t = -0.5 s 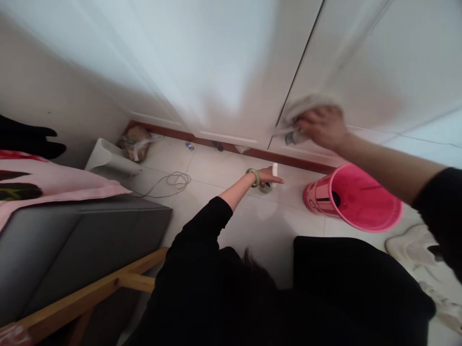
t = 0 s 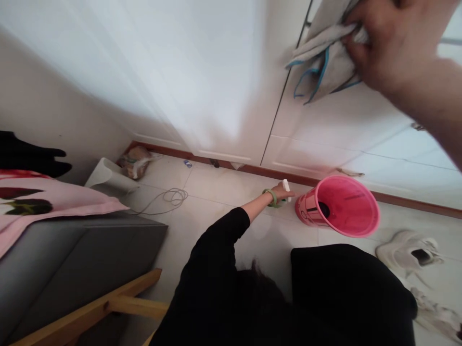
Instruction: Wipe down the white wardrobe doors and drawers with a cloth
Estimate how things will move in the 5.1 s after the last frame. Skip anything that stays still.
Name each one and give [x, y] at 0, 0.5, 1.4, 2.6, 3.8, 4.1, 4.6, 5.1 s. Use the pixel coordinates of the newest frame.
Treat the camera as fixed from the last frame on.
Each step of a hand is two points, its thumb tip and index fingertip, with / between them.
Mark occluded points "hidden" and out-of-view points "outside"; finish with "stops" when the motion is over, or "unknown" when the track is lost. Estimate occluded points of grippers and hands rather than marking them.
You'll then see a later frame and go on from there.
grey cloth with blue trim: [331, 53] [314, 107] outside hidden hidden hidden hidden outside
green spray bottle with white trigger: [281, 196] [280, 194] [274, 175] [274, 175] hidden hidden hidden hidden
right hand: [346, 49]/[337, 26] [309, 115]/[302, 113] outside unknown

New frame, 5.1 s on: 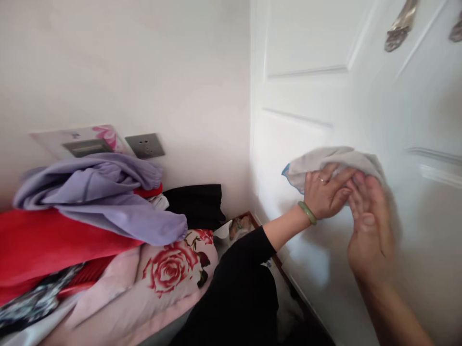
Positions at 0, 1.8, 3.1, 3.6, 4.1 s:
grey cloth with blue trim: [332, 166] [286, 135] [269, 118] [332, 109] [328, 105]
left hand: [351, 190]/[349, 171] [299, 146]/[299, 137] [286, 126]/[283, 117] [349, 125]/[364, 104] [336, 119]/[344, 107]
right hand: [355, 214]/[369, 180] [303, 176]/[306, 156] [300, 192]/[299, 177] [308, 189]/[309, 173] [303, 183]/[304, 168]

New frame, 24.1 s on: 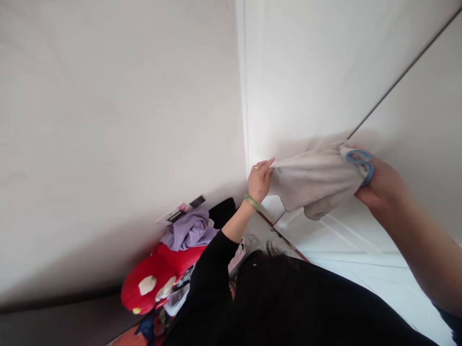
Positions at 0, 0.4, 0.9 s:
grey cloth with blue trim: [318, 180] [291, 196] [290, 173]
left hand: [271, 167]/[277, 162] [271, 178]/[268, 181] [268, 156]/[264, 148]
right hand: [353, 143]/[335, 148] [330, 193]/[331, 192] [308, 175]/[315, 170]

